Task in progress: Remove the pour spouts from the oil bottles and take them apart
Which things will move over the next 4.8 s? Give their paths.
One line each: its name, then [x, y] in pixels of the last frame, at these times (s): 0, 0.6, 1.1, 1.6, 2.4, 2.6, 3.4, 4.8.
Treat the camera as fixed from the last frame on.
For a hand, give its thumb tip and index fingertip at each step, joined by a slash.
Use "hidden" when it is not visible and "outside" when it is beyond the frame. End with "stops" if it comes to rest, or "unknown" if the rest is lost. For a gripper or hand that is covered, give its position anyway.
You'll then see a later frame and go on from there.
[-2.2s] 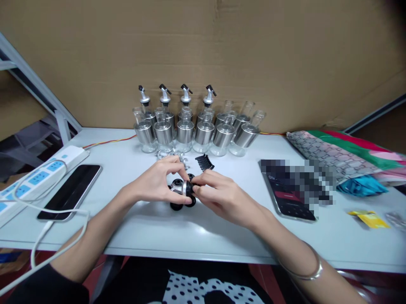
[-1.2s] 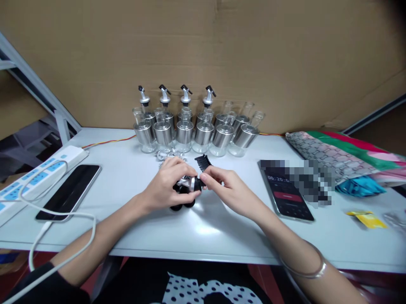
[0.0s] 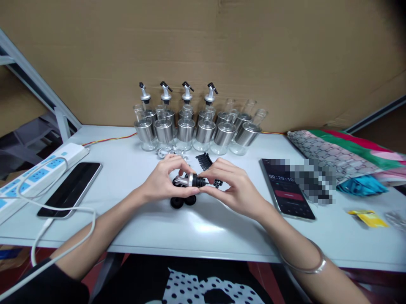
silver pour spout body: [185, 180] [187, 179] [186, 180] [187, 179] [187, 179] [187, 179] [188, 180] [166, 153]
black ribbed spout stopper: [199, 182] [200, 181] [199, 182] [199, 182] [200, 180] [200, 180] [200, 180] [207, 163]
left hand: [199, 189]/[191, 178] [197, 187]/[191, 179] [199, 190]/[192, 180] [200, 187]/[191, 180] [200, 187]/[191, 178] [202, 190]/[191, 179] [202, 190]/[188, 180] [178, 151]/[174, 144]
right hand: [198, 189]/[199, 182] [201, 188]/[198, 181] [210, 184]/[199, 181] [207, 185]/[198, 180] [206, 184]/[201, 180] [203, 185]/[202, 181] [204, 185]/[202, 182] [212, 168]/[207, 162]

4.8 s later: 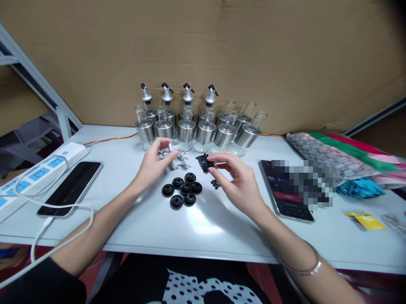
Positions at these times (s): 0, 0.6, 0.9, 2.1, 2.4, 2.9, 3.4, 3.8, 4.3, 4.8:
black ribbed spout stopper: [207, 164] [200, 170] [196, 175] [191, 180] stops
glass oil bottle with steel sleeve: [208, 117] [208, 117] [208, 117] [208, 117] [208, 117] [208, 117] [208, 117] [268, 44] [195, 167] [191, 167]
silver pour spout with black stopper: [211, 97] [211, 97] [211, 97] [211, 97] [211, 97] [211, 97] [210, 94] outside [213, 113] [218, 114]
black spout lever: [214, 89] [214, 89] [214, 89] [214, 89] [214, 89] [214, 89] [215, 85] hidden [226, 89] [230, 93]
left hand: [178, 152]/[175, 145] [181, 161]/[178, 150] [182, 161]/[180, 151] [185, 166]/[181, 148] [186, 166]/[186, 150] [205, 201]/[209, 204] [199, 193]/[205, 195] [188, 181]/[193, 165] [199, 189]/[194, 160] [194, 197]/[197, 171]
right hand: [212, 168]/[207, 163] [205, 173]/[201, 167] [202, 178]/[195, 176] [197, 186]/[190, 181] [196, 184]/[190, 172] [225, 104]/[218, 101] [211, 78]/[212, 84] outside [197, 65]/[217, 102] [207, 59]/[219, 99]

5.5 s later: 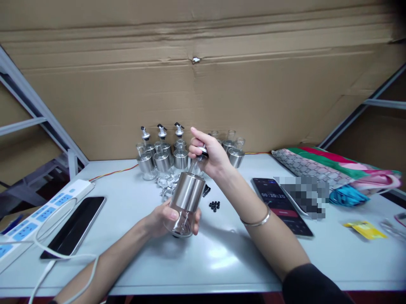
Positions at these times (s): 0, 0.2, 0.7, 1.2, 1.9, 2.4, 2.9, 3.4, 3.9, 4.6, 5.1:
glass oil bottle with steel sleeve: [187, 195] [187, 195] [183, 193] [200, 152] [202, 156] [198, 156] [198, 154] stops
silver pour spout with black stopper: [202, 151] [201, 151] [202, 158] [226, 139] [215, 142] [202, 150] [198, 158] [188, 195] [182, 207] [187, 217] [190, 221]
black spout lever: [211, 137] [212, 137] [222, 135] [232, 132] [217, 141] [213, 143] [208, 147] [199, 179] [190, 210] [193, 222] [196, 227]
left hand: [179, 217]/[198, 206] [181, 219]/[199, 210] [178, 215]/[194, 209] [168, 175]/[177, 174] [166, 175]/[174, 175] [168, 175]/[177, 176] [173, 179]/[183, 181] [192, 202]/[195, 195] [187, 196]/[186, 206] [194, 202]/[188, 211] [195, 203]/[191, 218]
right hand: [189, 128]/[202, 139] [194, 127]/[207, 142] [188, 163]/[197, 168] [211, 131]/[220, 144] [203, 143]/[212, 150] [195, 150]/[198, 152] [190, 138]/[192, 155] [190, 193]/[188, 194] [184, 229]/[183, 204] [181, 231]/[190, 216] [183, 234]/[197, 224]

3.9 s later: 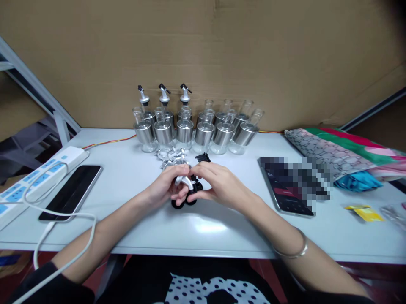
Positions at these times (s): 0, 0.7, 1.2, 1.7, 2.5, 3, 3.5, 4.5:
silver pour spout with black stopper: [185, 181] [189, 191] [192, 195] [195, 199] [192, 191] [184, 187] [184, 181] [187, 178]
black spout lever: [193, 185] [196, 196] [200, 202] [203, 207] [205, 207] [191, 206] [201, 186] [212, 166]
left hand: [192, 170]/[189, 180] [199, 176]/[191, 185] [202, 178]/[193, 192] [205, 180]/[194, 197] [209, 199]/[201, 199] [204, 195]/[191, 195] [204, 190]/[190, 188] [193, 181]/[186, 174]
right hand: [186, 203]/[186, 178] [182, 205]/[192, 191] [185, 208]/[200, 199] [190, 210]/[208, 207] [191, 210]/[212, 206] [190, 223]/[201, 207] [188, 205]/[204, 207] [216, 166]/[220, 170]

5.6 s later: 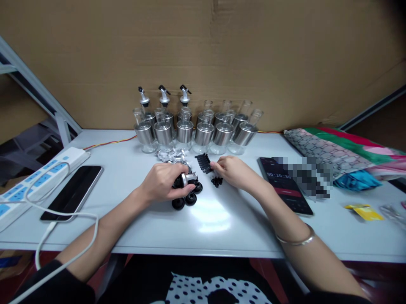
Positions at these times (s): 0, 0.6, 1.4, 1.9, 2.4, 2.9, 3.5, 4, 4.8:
left hand: [194, 184]/[187, 176] [194, 185]/[189, 177] [195, 186]/[190, 177] [195, 188]/[191, 171] [193, 180]/[192, 168] [192, 176]/[193, 171] [199, 185]/[197, 173] [188, 175]/[195, 172] [195, 182]/[198, 180]
right hand: [212, 163]/[219, 175] [211, 162]/[220, 176] [213, 157]/[220, 169] [197, 179]/[194, 169] [198, 174]/[197, 170] [198, 174]/[198, 172] [202, 171]/[197, 174] [199, 175]/[198, 179] [199, 181]/[198, 185]

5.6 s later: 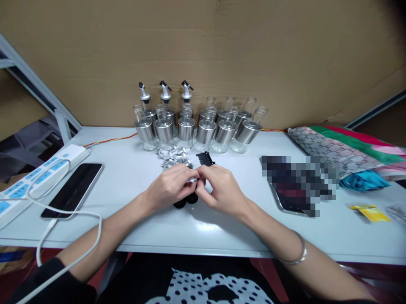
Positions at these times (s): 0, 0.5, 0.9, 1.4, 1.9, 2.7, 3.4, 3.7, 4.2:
right hand: [199, 181]/[198, 186] [200, 179]/[198, 182] [201, 180]/[198, 182] [196, 177]/[197, 179] [197, 172]/[197, 179] [199, 174]/[199, 181] [198, 172]/[197, 178] [198, 174]/[195, 172] [200, 179]/[194, 179]

